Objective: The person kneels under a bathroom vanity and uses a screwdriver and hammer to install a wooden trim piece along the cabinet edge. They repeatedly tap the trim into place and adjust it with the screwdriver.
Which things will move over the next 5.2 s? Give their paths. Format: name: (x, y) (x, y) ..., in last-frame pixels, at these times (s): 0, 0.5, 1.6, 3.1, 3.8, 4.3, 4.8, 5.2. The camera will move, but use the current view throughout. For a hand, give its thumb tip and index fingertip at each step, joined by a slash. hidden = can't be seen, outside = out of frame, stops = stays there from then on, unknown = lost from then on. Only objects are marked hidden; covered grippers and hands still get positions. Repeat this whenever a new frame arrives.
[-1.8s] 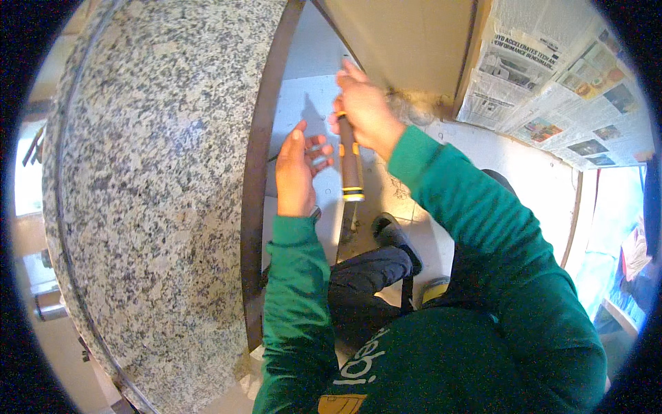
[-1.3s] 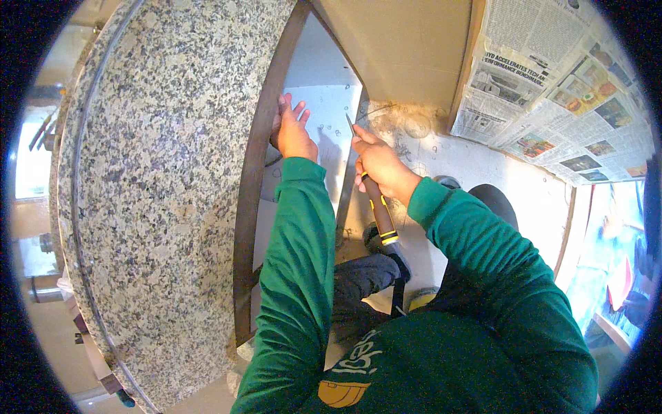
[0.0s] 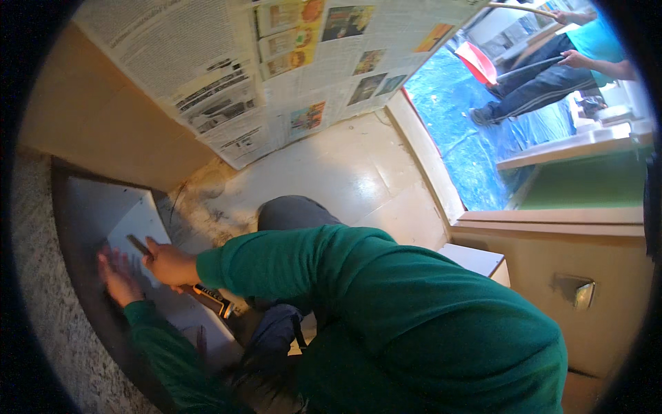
flat metal file with black and yellow handle: (181, 277) (181, 264) (184, 282) (214, 391) (213, 394) (210, 390) (208, 389) (206, 386)
left hand: (98, 256)/(103, 247) (129, 267)/(140, 250) (201, 325)/(200, 310) (241, 402)/(211, 398) (239, 401)/(210, 397) (235, 398)/(206, 393) (233, 399)/(202, 392) (228, 393)/(198, 388)
right hand: (146, 258)/(146, 252) (154, 267)/(159, 254) (151, 267)/(159, 271) (172, 373)/(187, 382) (173, 377)/(190, 387) (168, 371)/(185, 381) (165, 368)/(182, 379) (162, 366)/(180, 377)

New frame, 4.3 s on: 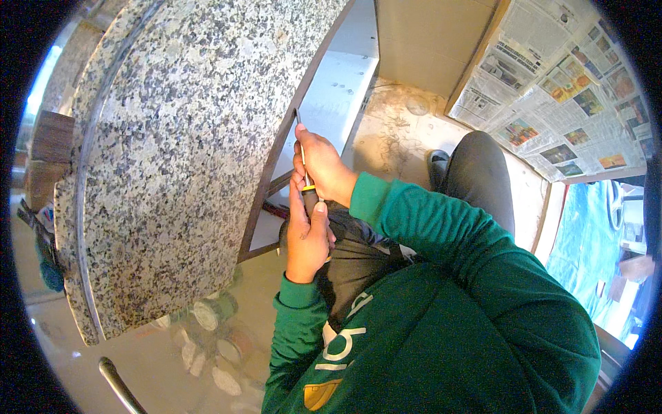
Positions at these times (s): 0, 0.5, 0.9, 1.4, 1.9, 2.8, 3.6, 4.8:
flat metal file with black and yellow handle: (307, 178) (307, 175) (307, 172) (310, 162) (308, 163) (311, 154) (332, 150) (315, 167)
left hand: (322, 205)/(296, 177) (321, 203)/(296, 173) (321, 196)/(295, 167) (323, 186)/(300, 159) (320, 185)/(298, 159) (323, 174)/(301, 148) (341, 171)/(321, 145) (323, 186)/(309, 153)
right hand: (300, 128)/(294, 151) (300, 123)/(295, 147) (299, 120)/(294, 145) (307, 109)/(302, 133) (306, 107)/(300, 132) (310, 99)/(304, 121) (333, 122)/(332, 106) (306, 135)/(308, 117)

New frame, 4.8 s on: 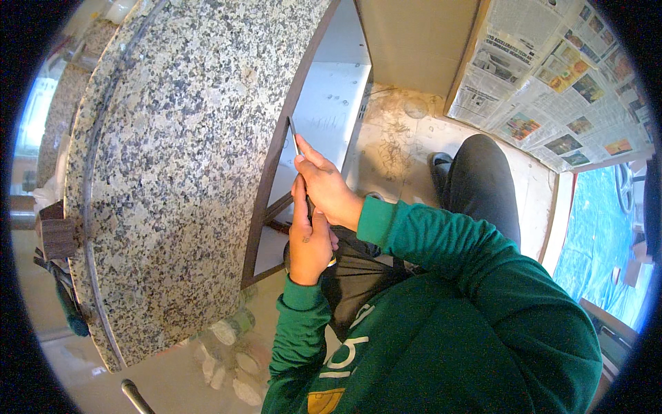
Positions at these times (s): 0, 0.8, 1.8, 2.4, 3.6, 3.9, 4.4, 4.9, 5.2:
flat metal file with black and yellow handle: (309, 190) (307, 181) (331, 138) (311, 181) (309, 177) (308, 175) (311, 158) (323, 150) (309, 179)
left hand: (318, 210)/(303, 178) (315, 198)/(299, 168) (337, 149)/(324, 120) (324, 194)/(306, 170) (321, 190)/(303, 162) (319, 185)/(302, 155) (322, 176)/(306, 144) (332, 161)/(319, 135) (322, 194)/(302, 163)
right hand: (298, 160)/(299, 140) (297, 151)/(299, 132) (327, 103)/(329, 96) (303, 147)/(299, 135) (301, 141)/(297, 135) (301, 138)/(297, 129) (302, 131)/(295, 126) (322, 112)/(318, 110) (302, 147)/(297, 139)

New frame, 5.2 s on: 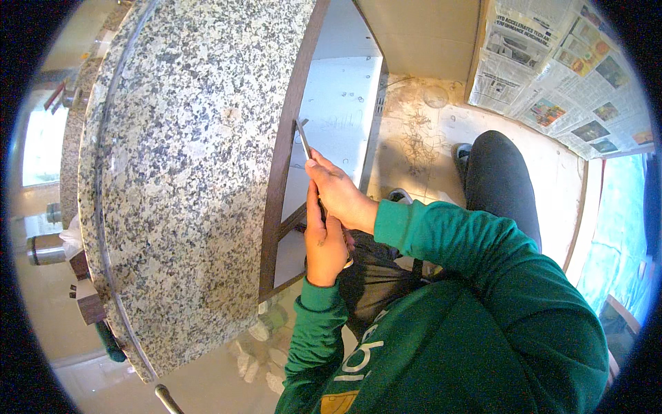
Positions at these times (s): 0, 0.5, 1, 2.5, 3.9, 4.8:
flat metal file with black and yellow handle: (320, 194) (318, 193) (317, 190) (319, 183) (319, 174) (321, 169)
left hand: (333, 209)/(311, 178) (329, 209)/(312, 181) (327, 202)/(309, 172) (330, 198)/(315, 172) (331, 188)/(314, 159) (331, 186)/(313, 157)
right hand: (309, 162)/(306, 151) (307, 164)/(301, 154) (306, 155)/(307, 145) (307, 153)/(300, 143) (308, 141)/(305, 134) (311, 138)/(304, 131)

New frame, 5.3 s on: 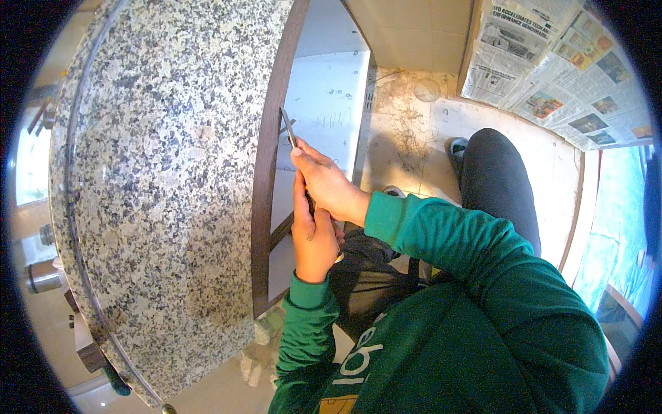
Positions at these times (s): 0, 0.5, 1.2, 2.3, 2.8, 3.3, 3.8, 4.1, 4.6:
flat metal file with black and yellow handle: (308, 185) (305, 216) (307, 217) (307, 207) (305, 205) (308, 208) (307, 198) (307, 203) (307, 206)
left hand: (321, 201)/(300, 171) (320, 231)/(297, 204) (321, 234)/(303, 205) (320, 222)/(299, 193) (316, 220)/(297, 190) (320, 222)/(299, 195) (321, 216)/(299, 187) (319, 219)/(299, 191) (321, 221)/(299, 195)
right hand: (294, 153)/(293, 144) (291, 187)/(290, 175) (291, 185)/(289, 177) (291, 180)/(288, 171) (291, 168)/(288, 155) (293, 177)/(288, 169) (292, 170)/(290, 157) (292, 173)/(292, 165) (293, 175)/(292, 166)

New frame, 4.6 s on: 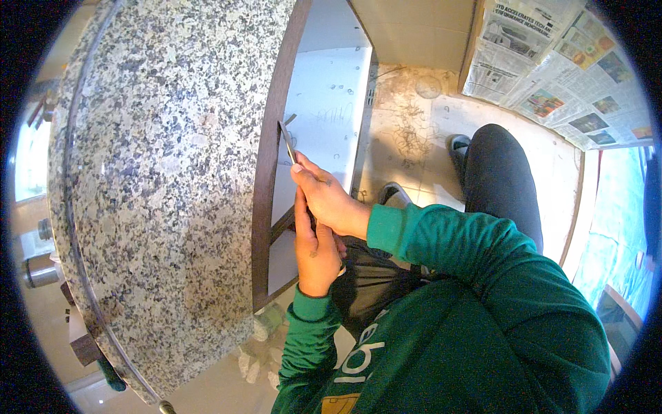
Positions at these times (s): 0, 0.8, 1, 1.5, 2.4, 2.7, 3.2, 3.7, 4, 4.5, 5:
flat metal file with black and yellow handle: (308, 199) (309, 194) (307, 198) (308, 188) (308, 176) (308, 181) (309, 179) (308, 172) (309, 164) (310, 160) (310, 153)
left hand: (322, 214)/(300, 187) (322, 213)/(299, 183) (320, 214)/(298, 182) (319, 206)/(302, 177) (319, 189)/(303, 158) (322, 197)/(305, 168) (320, 195)/(300, 163) (321, 188)/(300, 157) (322, 180)/(303, 148) (322, 173)/(305, 142) (323, 165)/(306, 134)
right hand: (295, 167)/(293, 159) (296, 163)/(293, 152) (293, 164)/(291, 154) (292, 160)/(286, 147) (297, 141)/(292, 131) (294, 148)/(291, 138) (296, 145)/(291, 136) (296, 141)/(290, 132) (298, 129)/(295, 121) (299, 122)/(289, 117) (299, 117)/(289, 113)

